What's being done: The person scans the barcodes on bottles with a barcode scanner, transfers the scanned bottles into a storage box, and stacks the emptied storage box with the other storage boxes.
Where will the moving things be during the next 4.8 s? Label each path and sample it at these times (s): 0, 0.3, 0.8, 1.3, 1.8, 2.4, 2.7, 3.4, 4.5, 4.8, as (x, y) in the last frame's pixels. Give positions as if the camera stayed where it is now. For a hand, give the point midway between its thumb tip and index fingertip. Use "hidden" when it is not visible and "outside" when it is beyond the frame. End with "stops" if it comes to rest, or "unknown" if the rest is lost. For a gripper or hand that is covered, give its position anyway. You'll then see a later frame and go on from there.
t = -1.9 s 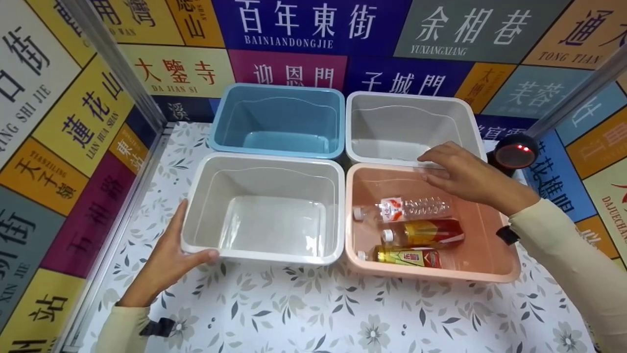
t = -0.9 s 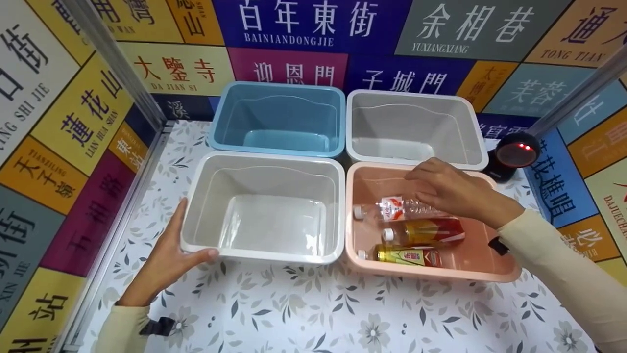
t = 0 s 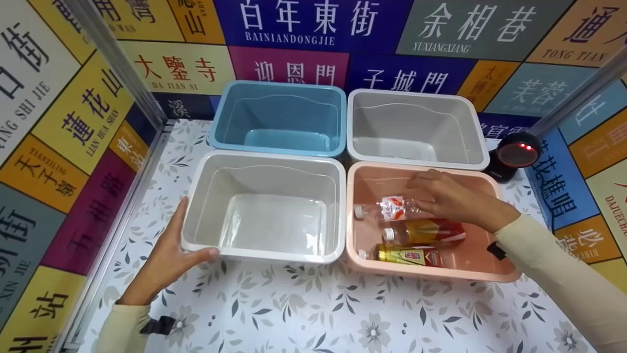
clear water bottle with red and white label: (404, 208) (404, 208) (404, 208) (403, 208) (403, 209) (405, 209) (406, 209) (414, 200) (434, 179) (445, 173)
right hand: (410, 196) (410, 200) (410, 203) (412, 207) (413, 206) (410, 202) (411, 204) (419, 196) (450, 184) (464, 177)

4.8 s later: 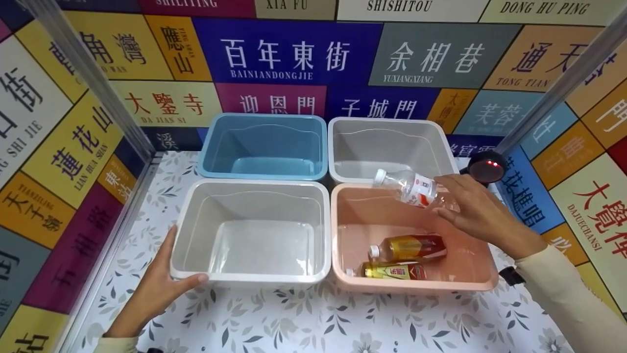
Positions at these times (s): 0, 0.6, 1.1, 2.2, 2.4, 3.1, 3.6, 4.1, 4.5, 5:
clear water bottle with red and white label: (418, 190) (443, 177) (465, 172) (496, 181) (496, 182) (499, 187) (503, 191) (504, 190) (501, 187) (498, 182)
right hand: (436, 193) (460, 182) (482, 180) (510, 188) (510, 192) (511, 195) (513, 202) (514, 201) (511, 198) (508, 192)

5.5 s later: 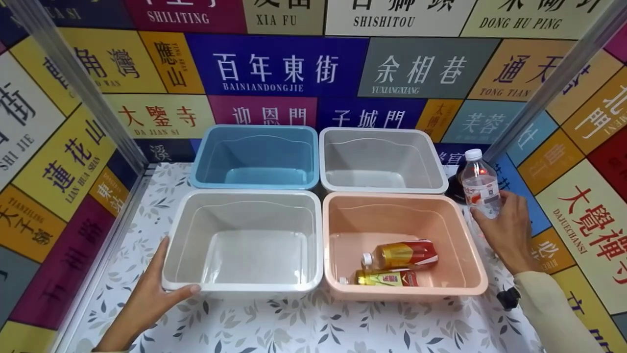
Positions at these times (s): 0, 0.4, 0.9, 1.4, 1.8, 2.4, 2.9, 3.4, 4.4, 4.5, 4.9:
clear water bottle with red and white label: (481, 185) (477, 182) (472, 179) (470, 175) (467, 171) (454, 171) (450, 170) (445, 169) (428, 168) (427, 168) (421, 167)
right hand: (492, 195) (490, 193) (485, 188) (483, 183) (479, 179) (468, 177) (464, 177) (458, 173) (446, 170) (446, 170) (440, 169)

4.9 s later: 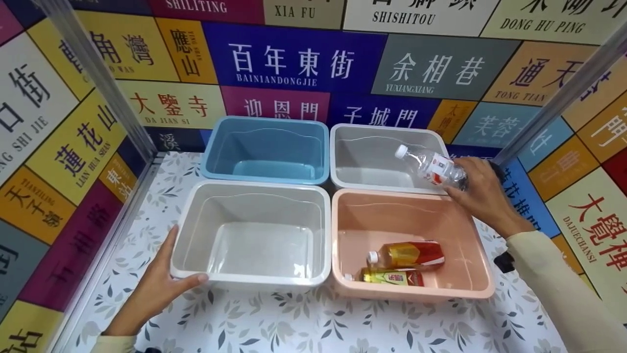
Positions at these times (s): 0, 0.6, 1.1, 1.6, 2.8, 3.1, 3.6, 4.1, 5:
clear water bottle with red and white label: (433, 168) (423, 169) (417, 168) (410, 169) (398, 170) (398, 170) (396, 172) (393, 185) (393, 185)
right hand: (452, 170) (441, 169) (435, 167) (427, 167) (415, 167) (415, 168) (413, 169) (412, 164) (405, 176)

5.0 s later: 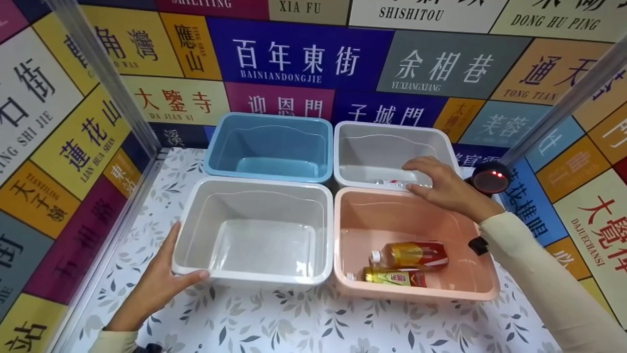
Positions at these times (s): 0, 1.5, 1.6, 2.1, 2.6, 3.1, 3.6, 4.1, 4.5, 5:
right hand: (409, 175) (403, 209) (402, 211) (400, 221) (399, 227) (403, 233) (404, 242) (404, 247) (404, 251) (406, 253)

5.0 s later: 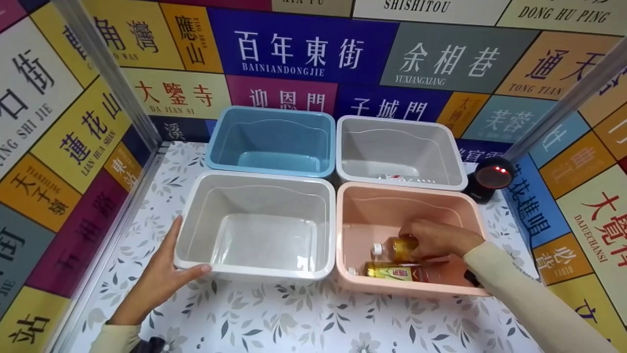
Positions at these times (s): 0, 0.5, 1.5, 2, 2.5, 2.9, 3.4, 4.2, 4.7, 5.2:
amber tea bottle with white cap: (411, 248) (409, 243) (409, 237) (411, 231) (415, 228) (419, 226) (427, 222) (443, 211) (452, 205) (465, 196)
right hand: (408, 248) (406, 240) (406, 233) (409, 226) (415, 222) (419, 220) (424, 214) (444, 204) (456, 198) (469, 189)

